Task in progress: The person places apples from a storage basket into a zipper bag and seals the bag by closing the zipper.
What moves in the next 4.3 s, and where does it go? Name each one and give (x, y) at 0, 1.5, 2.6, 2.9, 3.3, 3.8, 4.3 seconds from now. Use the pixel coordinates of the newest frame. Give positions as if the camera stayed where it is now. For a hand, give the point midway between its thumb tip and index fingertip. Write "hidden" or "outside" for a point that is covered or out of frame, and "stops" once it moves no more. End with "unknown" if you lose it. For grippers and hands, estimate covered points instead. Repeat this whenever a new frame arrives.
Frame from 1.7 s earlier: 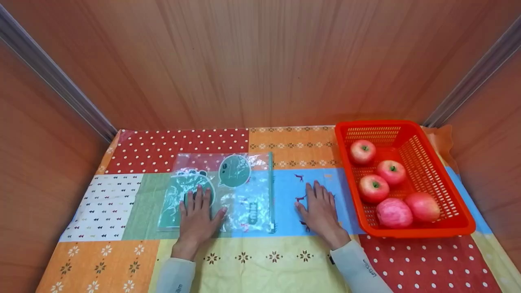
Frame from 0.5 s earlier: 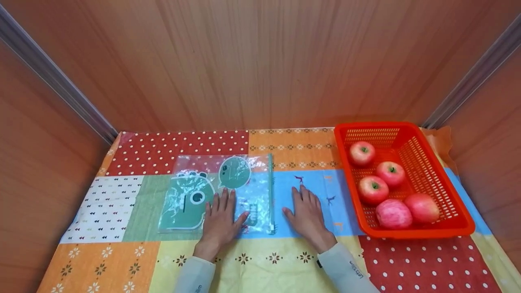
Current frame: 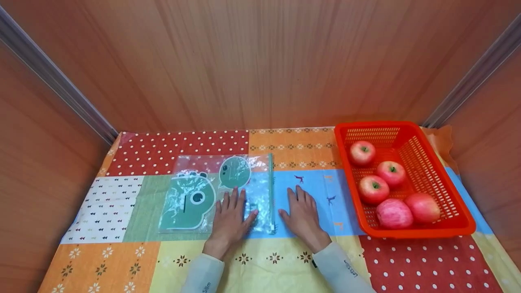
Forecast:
left hand: (246, 201) (264, 204) (263, 199) (261, 199) (261, 200) (261, 198) (258, 196)
right hand: (281, 200) (273, 202) (265, 209) (266, 211) (269, 203) (271, 200) (274, 201)

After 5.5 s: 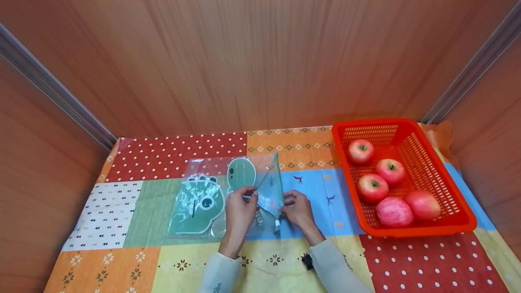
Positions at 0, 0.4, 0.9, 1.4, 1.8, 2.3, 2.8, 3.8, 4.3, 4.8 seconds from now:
right hand: (277, 204) (279, 204) (279, 204) (279, 200) (284, 192) (292, 190) (307, 190) (340, 178) (355, 173) (360, 174)

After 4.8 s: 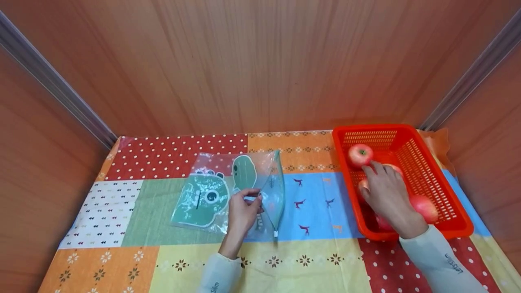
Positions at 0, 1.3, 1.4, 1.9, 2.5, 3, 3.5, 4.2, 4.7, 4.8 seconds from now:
red-yellow apple: (372, 191) (372, 191) (372, 191) (372, 191) (373, 189) (374, 185) (370, 181) (357, 180) (336, 189) (332, 191)
right hand: (360, 178) (361, 189) (362, 190) (363, 195) (364, 192) (367, 186) (362, 183) (351, 183) (330, 191) (326, 193)

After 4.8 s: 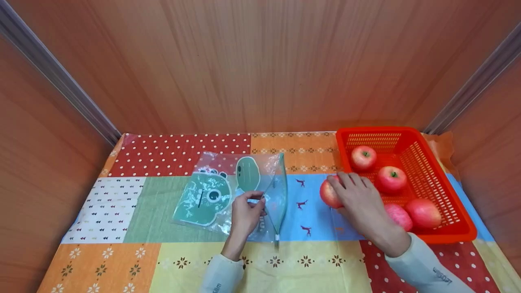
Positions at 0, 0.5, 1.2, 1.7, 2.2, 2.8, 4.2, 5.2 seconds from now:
red-yellow apple: (335, 192) (321, 199) (301, 201) (292, 202) (284, 199) (280, 195) (273, 187) (272, 187)
right hand: (329, 194) (315, 202) (293, 205) (284, 205) (277, 201) (274, 196) (272, 190) (286, 195)

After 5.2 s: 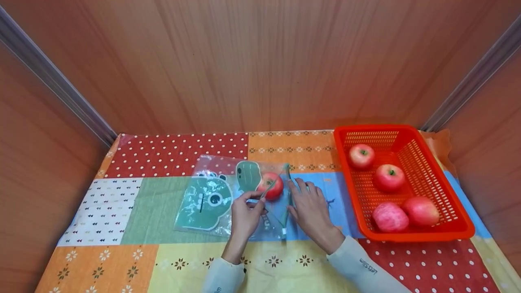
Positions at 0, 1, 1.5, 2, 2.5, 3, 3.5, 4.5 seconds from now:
right hand: (284, 194) (305, 196) (316, 197) (331, 195) (356, 194) (374, 198) (385, 208) (382, 219)

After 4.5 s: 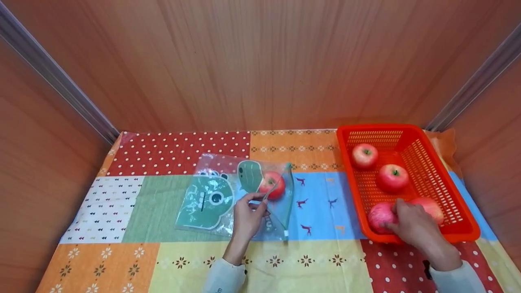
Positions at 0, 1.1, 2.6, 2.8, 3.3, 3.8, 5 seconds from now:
pink striped apple: (385, 218) (386, 206) (354, 191) (347, 192) (326, 198) (304, 204) (288, 203)
right hand: (386, 220) (381, 207) (349, 193) (342, 194) (318, 202) (296, 206) (279, 204)

